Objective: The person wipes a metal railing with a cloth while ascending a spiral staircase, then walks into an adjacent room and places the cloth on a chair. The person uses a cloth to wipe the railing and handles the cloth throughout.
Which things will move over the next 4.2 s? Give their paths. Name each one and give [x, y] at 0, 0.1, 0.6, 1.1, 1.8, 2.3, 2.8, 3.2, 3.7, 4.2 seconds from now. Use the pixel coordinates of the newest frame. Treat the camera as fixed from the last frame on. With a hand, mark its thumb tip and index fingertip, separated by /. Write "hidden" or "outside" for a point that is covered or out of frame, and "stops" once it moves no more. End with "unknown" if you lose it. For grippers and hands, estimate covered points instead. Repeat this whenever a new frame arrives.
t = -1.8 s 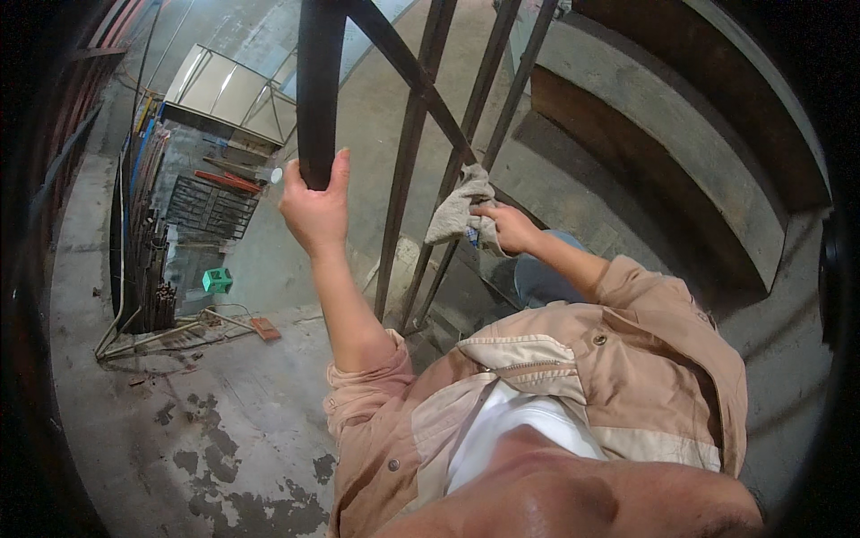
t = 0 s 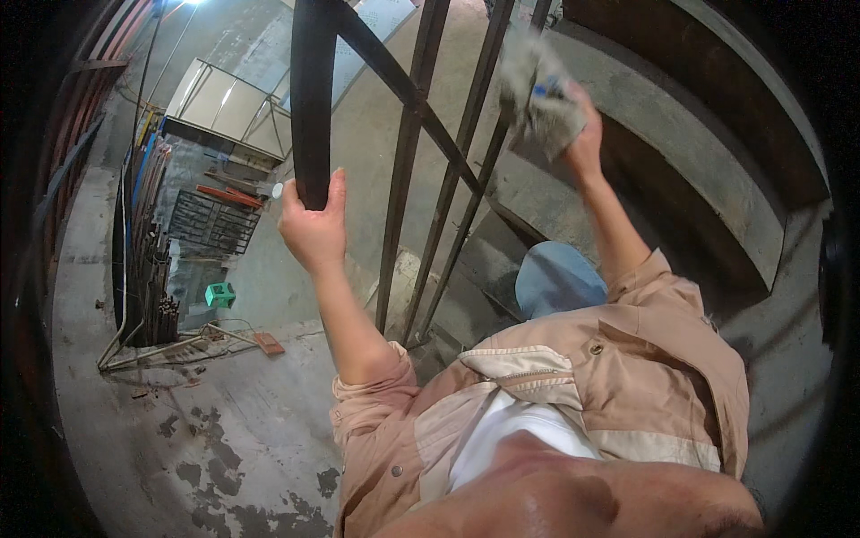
gray cloth with blue markings: [537, 94] [540, 52] [507, 147] [528, 49] [529, 115] [473, 210] [517, 127] [493, 206] [499, 176] [419, 285]
left hand: [343, 171]/[319, 186] [339, 171]/[316, 188] [337, 169]/[313, 184] [338, 173]/[314, 189] [335, 177]/[310, 189] [337, 178]/[313, 194] [328, 181]/[306, 199] [334, 176]/[311, 194] [339, 174]/[315, 188] [340, 183]/[310, 185]
right hand: [544, 123]/[548, 101] [528, 68]/[539, 38] [504, 170]/[504, 158] [523, 89]/[514, 67] [536, 119]/[535, 98] [485, 244]/[476, 226] [533, 128]/[540, 108] [484, 234]/[484, 225] [512, 160]/[511, 141] [421, 296]/[413, 284]

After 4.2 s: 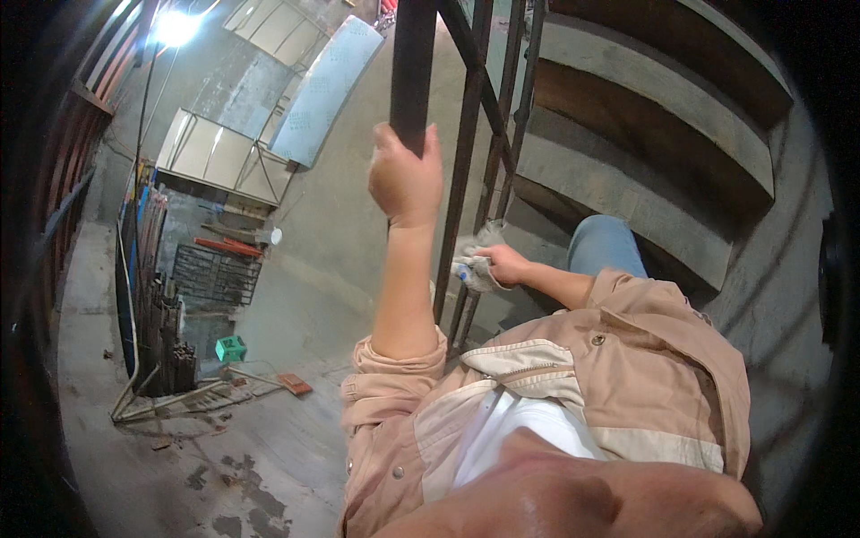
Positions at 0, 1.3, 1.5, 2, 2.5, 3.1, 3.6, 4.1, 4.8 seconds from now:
gray cloth with blue markings: [477, 258] [481, 307] [481, 172] [455, 276] [490, 109] [476, 150] [451, 241] [460, 158] [484, 111]
left hand: [431, 127]/[397, 134] [420, 121]/[402, 124] [415, 120]/[396, 124] [414, 128]/[398, 131] [419, 124]/[400, 128] [415, 125]/[396, 127] [422, 122]/[404, 125] stops
right hand: [481, 268]/[470, 259] [479, 297]/[464, 286] [490, 173]/[490, 145] [462, 293]/[455, 281] [491, 137]/[496, 101] [495, 140]/[490, 120] [465, 250]/[451, 241] [470, 188]/[458, 163] [500, 135]/[498, 109]

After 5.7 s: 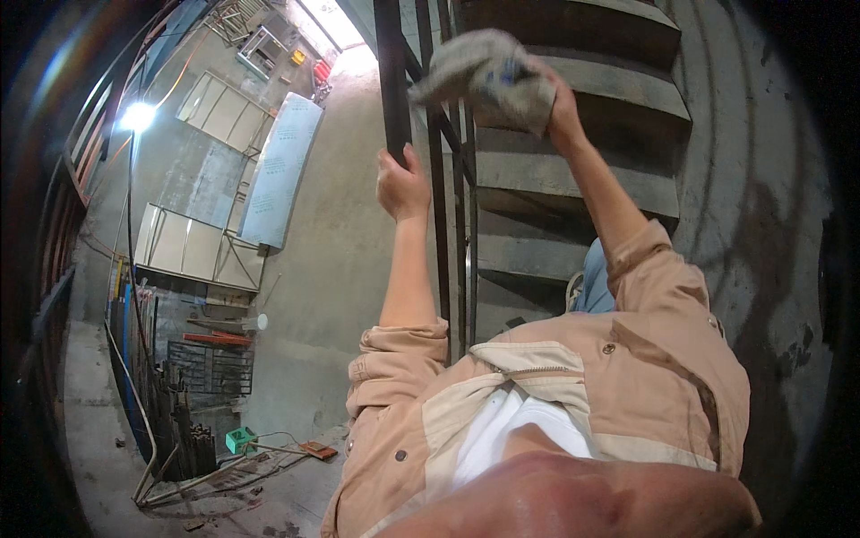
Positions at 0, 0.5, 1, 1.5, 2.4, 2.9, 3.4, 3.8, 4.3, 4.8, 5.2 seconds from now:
gray cloth with blue markings: [493, 78] [410, 95] [503, 191] outside outside [441, 55] outside outside [462, 1] outside outside
left hand: [407, 143]/[389, 152] [423, 150]/[396, 145] [437, 120]/[395, 116] [403, 85]/[386, 86] [400, 89]/[384, 88] [405, 83]/[387, 80] [407, 97]/[391, 96] [396, 106]/[377, 103] [413, 127]/[389, 122] [426, 140]/[396, 133] [421, 127]/[389, 124]
right hand: [527, 84]/[522, 61] [428, 139]/[412, 107] [507, 177]/[502, 174] outside outside [461, 85]/[442, 73] outside outside outside outside outside

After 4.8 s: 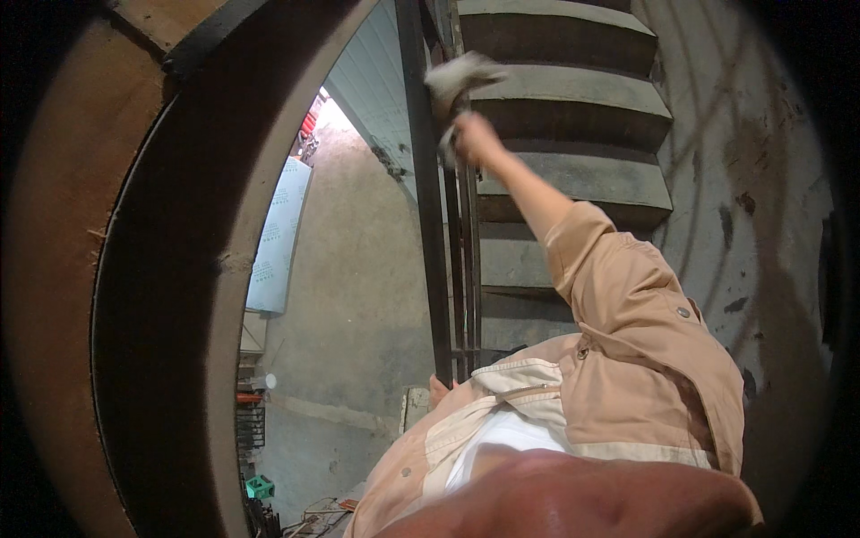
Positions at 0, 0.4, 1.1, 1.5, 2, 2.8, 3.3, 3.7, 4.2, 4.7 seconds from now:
gray cloth with blue markings: [458, 91] [476, 235] [431, 275] [526, 171] [433, 45] outside [472, 103] outside outside [503, 2]
left hand: [453, 382]/[432, 375] [450, 380]/[428, 374] [419, 301]/[398, 292] [436, 113]/[401, 102] [422, 123]/[405, 121] [419, 130]/[398, 129] [427, 130]/[406, 125] [423, 129]/[400, 125] [410, 22]/[394, 30] [433, 61]/[419, 60]
right hand: [446, 133]/[439, 128] [484, 231]/[480, 219] [469, 283]/[452, 268] [544, 166]/[536, 155] [467, 66]/[459, 52] outside [489, 109]/[474, 101] [568, 3]/outside outside outside

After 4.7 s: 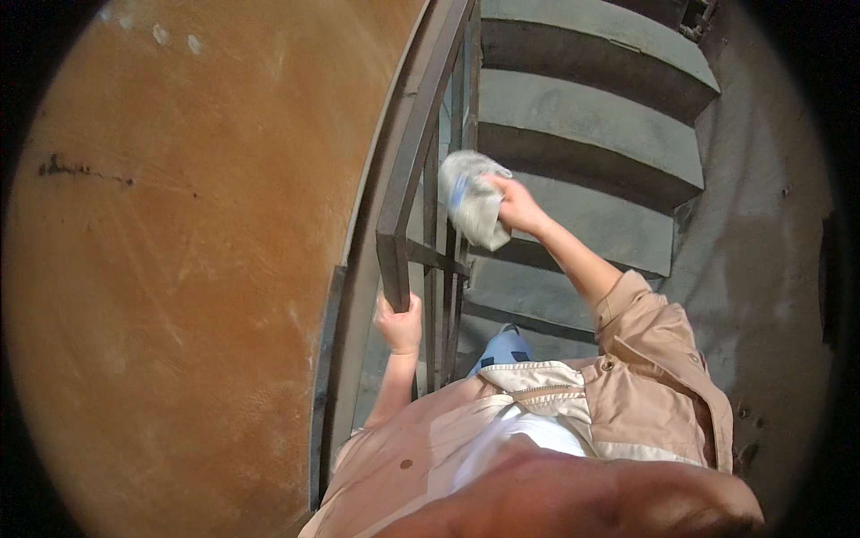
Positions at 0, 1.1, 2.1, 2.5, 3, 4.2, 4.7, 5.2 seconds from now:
gray cloth with blue markings: [473, 198] [676, 150] hidden hidden hidden hidden hidden hidden
right hand: [478, 195]/[468, 175] [686, 158]/[684, 141] outside [727, 74]/[721, 71] [727, 77]/[722, 74] unknown

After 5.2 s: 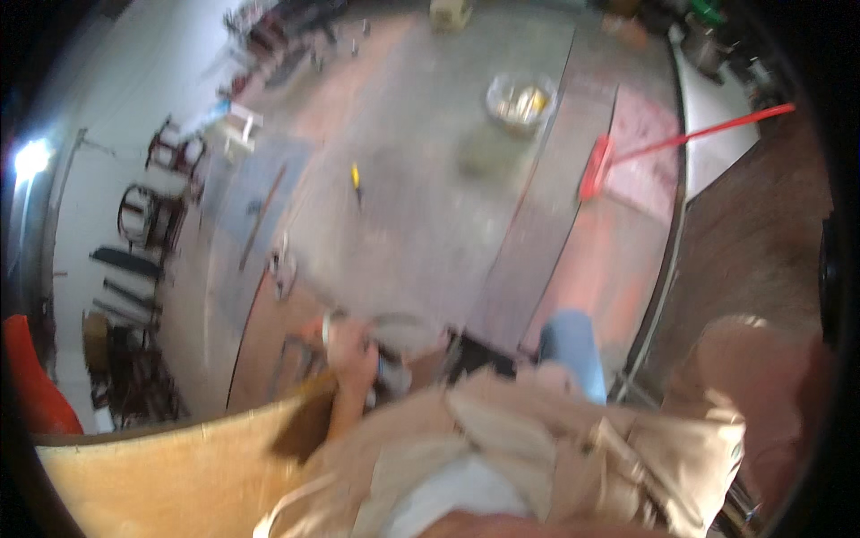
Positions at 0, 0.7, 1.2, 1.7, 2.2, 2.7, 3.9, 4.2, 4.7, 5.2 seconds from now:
gray cloth with blue markings: [376, 360] [351, 302] [350, 317] [359, 387] [319, 41] [315, 20] outside [286, 4] outside outside
left hand: [361, 344]/[365, 326] [343, 317]/[335, 306] [343, 338]/[337, 330] [337, 367]/[336, 374] [324, 54]/[316, 47] [184, 0]/[181, 3] outside outside outside/[262, 1] outside

